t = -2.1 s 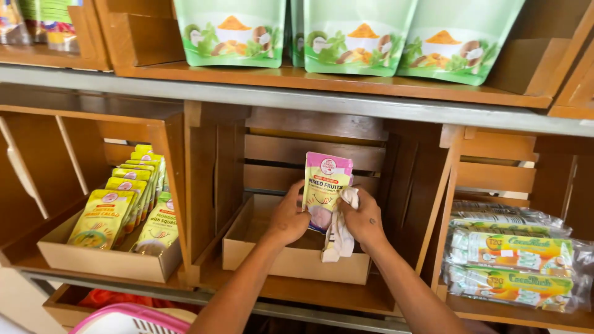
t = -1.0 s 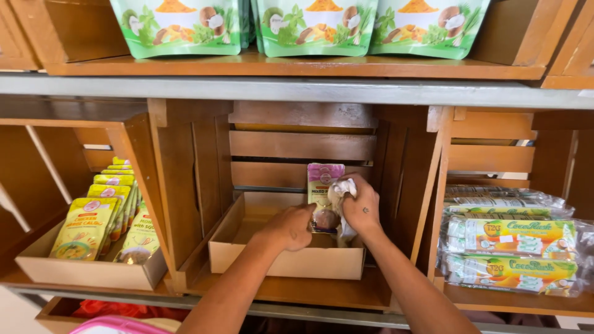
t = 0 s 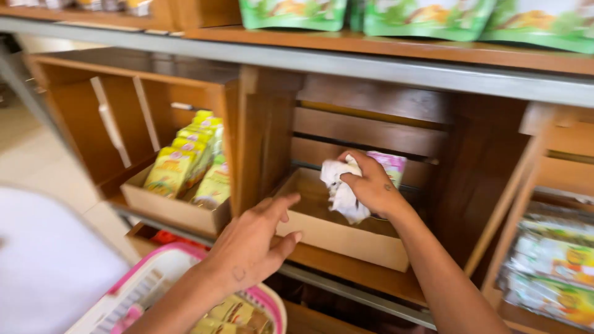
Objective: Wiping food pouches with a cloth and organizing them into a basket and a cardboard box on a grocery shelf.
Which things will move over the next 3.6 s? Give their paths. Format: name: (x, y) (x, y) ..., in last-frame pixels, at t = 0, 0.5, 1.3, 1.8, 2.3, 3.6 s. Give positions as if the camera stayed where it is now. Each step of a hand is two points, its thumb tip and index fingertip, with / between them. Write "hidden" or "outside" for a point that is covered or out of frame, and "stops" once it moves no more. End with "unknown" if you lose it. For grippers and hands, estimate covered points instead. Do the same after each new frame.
white wiping cloth: (343, 188) (124, 282) outside outside hidden hidden
left hand: (293, 236)/(296, 202) (99, 291)/(93, 274) outside outside/(62, 314) unknown
right hand: (341, 178)/(336, 168) (146, 303)/(126, 284) outside outside unknown

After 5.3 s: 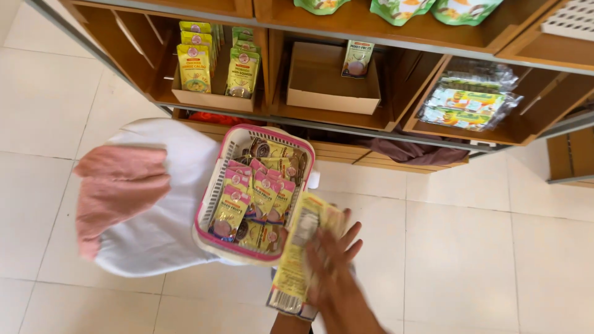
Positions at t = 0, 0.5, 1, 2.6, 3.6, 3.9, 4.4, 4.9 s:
white wiping cloth: hidden hidden (374, 198) (374, 73) (350, 184) (341, 120) (344, 128) (344, 142)
pink and yellow Mixed Fruits pouch: (304, 255) (340, 182) (353, 168) (360, 62) (338, 77) stops
shallow brown cardboard box: (333, 79) (333, 79) (333, 79) (333, 79) (333, 79) (333, 79) (347, 90) (345, 102)
left hand: (285, 230)/(334, 209) (355, 232)/(352, 204) (366, 169)/(342, 144) (347, 83)/(351, 63) unknown

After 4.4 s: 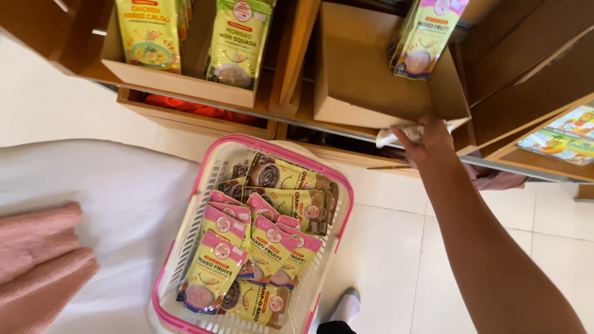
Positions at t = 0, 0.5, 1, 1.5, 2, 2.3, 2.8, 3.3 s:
white wiping cloth: (401, 135) (413, 166) (422, 210) (442, 255) (461, 310) outside outside outside
shallow brown cardboard box: (388, 70) (385, 96) (381, 122) (386, 156) (379, 211) (363, 273) outside outside
right hand: (422, 115)/(420, 113) (430, 154)/(426, 144) (434, 198)/(434, 178) (446, 236)/(444, 216) (449, 296)/(450, 272) outside/(449, 322) outside outside

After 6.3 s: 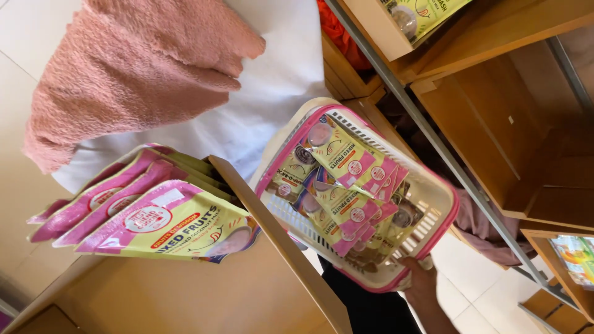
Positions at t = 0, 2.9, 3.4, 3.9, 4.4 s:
white wiping cloth: (420, 269) (423, 120) (424, 125) (456, 177) outside
shallow brown cardboard box: hidden (185, 279) (158, 331) outside outside
white plastic basket with pink rim: (355, 197) (323, 189) (320, 214) outside outside
right hand: (399, 260)/(409, 238) (399, 139)/(393, 120) (398, 131)/(397, 119) (490, 153)/(464, 158) outside

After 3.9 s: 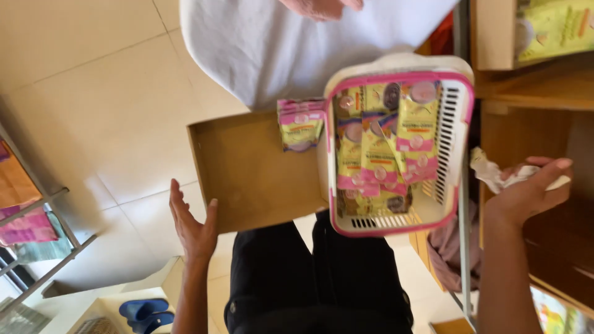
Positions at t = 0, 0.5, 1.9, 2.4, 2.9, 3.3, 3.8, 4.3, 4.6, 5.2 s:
white wiping cloth: (510, 175) (353, 282) (415, 227) (405, 269) outside outside outside (384, 331) (389, 307) outside
pink and yellow Mixed Fruits pouch: hidden hidden (358, 250) (356, 287) (364, 301) (351, 302) outside (334, 307) (346, 270) (328, 313)
left hand: (218, 206)/(178, 182) (340, 293)/(343, 268) (343, 248)/(350, 228) (317, 257)/(367, 247) (307, 266)/(388, 264) (309, 275)/(379, 261) (315, 297)/(401, 293) (299, 277)/(366, 267) (346, 255)/(313, 221) (253, 257)/(394, 260)
right hand: (553, 161)/(525, 163) (343, 287)/(340, 248) (416, 233)/(412, 211) (397, 271)/(385, 250) outside outside/(348, 318) outside/(361, 282) outside/(383, 289) (362, 317)/(373, 282) outside

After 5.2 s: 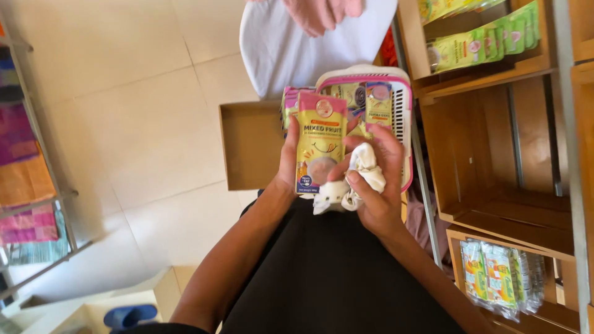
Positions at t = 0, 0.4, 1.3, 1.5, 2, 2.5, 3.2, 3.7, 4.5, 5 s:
white wiping cloth: (357, 176) (338, 162) (301, 180) (305, 190) (331, 175) (309, 160) (304, 163) (302, 157) (349, 163) (343, 169)
pink and yellow Mixed Fruits pouch: (320, 144) (328, 149) (305, 159) (283, 159) (313, 172) (300, 145) (300, 140) (295, 141) (295, 130) (295, 130)
left hand: (288, 114)/(348, 117) (308, 119)/(353, 120) (279, 135)/(320, 132) (257, 143)/(295, 136) (297, 172)/(299, 165) (291, 150)/(290, 139) (292, 153)/(280, 136) (289, 150)/(275, 128) (293, 184)/(282, 168) (297, 189)/(293, 178)
right hand: (352, 176)/(368, 131) (330, 152)/(340, 109) (302, 175)/(305, 141) (308, 192)/(297, 170) (318, 178)/(319, 170) (306, 149)/(306, 145) (299, 157)/(300, 153) (296, 152)/(292, 145) (344, 168)/(348, 151) (348, 165)/(347, 158)

